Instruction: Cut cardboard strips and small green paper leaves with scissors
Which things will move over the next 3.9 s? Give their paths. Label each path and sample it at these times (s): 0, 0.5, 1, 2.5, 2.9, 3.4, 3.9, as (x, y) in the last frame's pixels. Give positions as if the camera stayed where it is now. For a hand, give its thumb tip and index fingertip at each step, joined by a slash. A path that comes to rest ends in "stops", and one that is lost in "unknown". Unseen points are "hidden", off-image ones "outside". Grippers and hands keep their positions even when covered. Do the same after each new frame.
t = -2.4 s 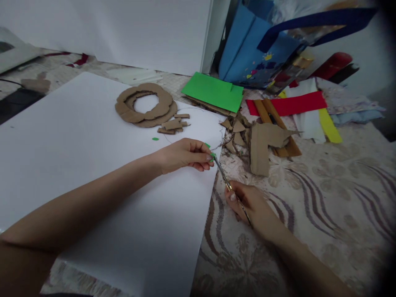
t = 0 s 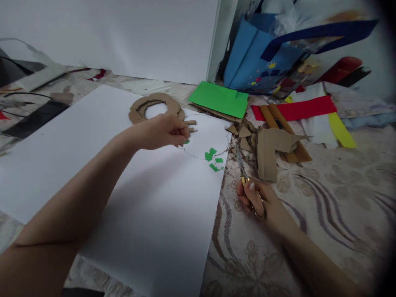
gold-handled scissors: (244, 178) (242, 179) (243, 180) (244, 178) (243, 177) (244, 177) (253, 159)
small green paper piece: (187, 137) (162, 140) (165, 144) stops
left hand: (185, 144)/(184, 146) (156, 141)/(161, 144) (164, 129)/(166, 132) (213, 166)/(215, 168) (214, 161)/(220, 160) (215, 163)/(217, 160) (213, 162)/(214, 162)
right hand: (243, 181)/(241, 197) (242, 182)/(239, 199) (242, 181)/(239, 197) (241, 180)/(239, 196) (241, 179)/(239, 195) (242, 178)/(240, 194) (245, 157)/(236, 167)

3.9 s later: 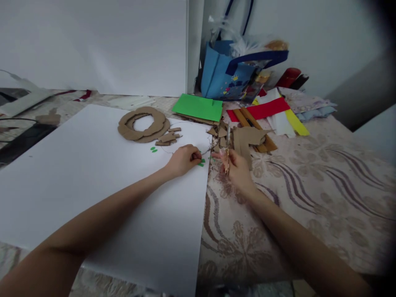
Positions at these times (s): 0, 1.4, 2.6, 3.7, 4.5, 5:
gold-handled scissors: (228, 153) (230, 156) (239, 154) (227, 160) (221, 168) (217, 172)
small green paper piece: (199, 155) (211, 164) (203, 163) (214, 166) (206, 151) (206, 153)
left hand: (198, 161)/(200, 160) (209, 167)/(210, 162) (205, 165)/(202, 164) (214, 168)/(212, 169) (207, 151)/(203, 154) (207, 153)/(203, 155)
right hand: (220, 152)/(216, 161) (215, 167)/(219, 165) (225, 161)/(228, 161) (215, 168)/(219, 169) (219, 171)/(221, 182) (216, 174)/(219, 187)

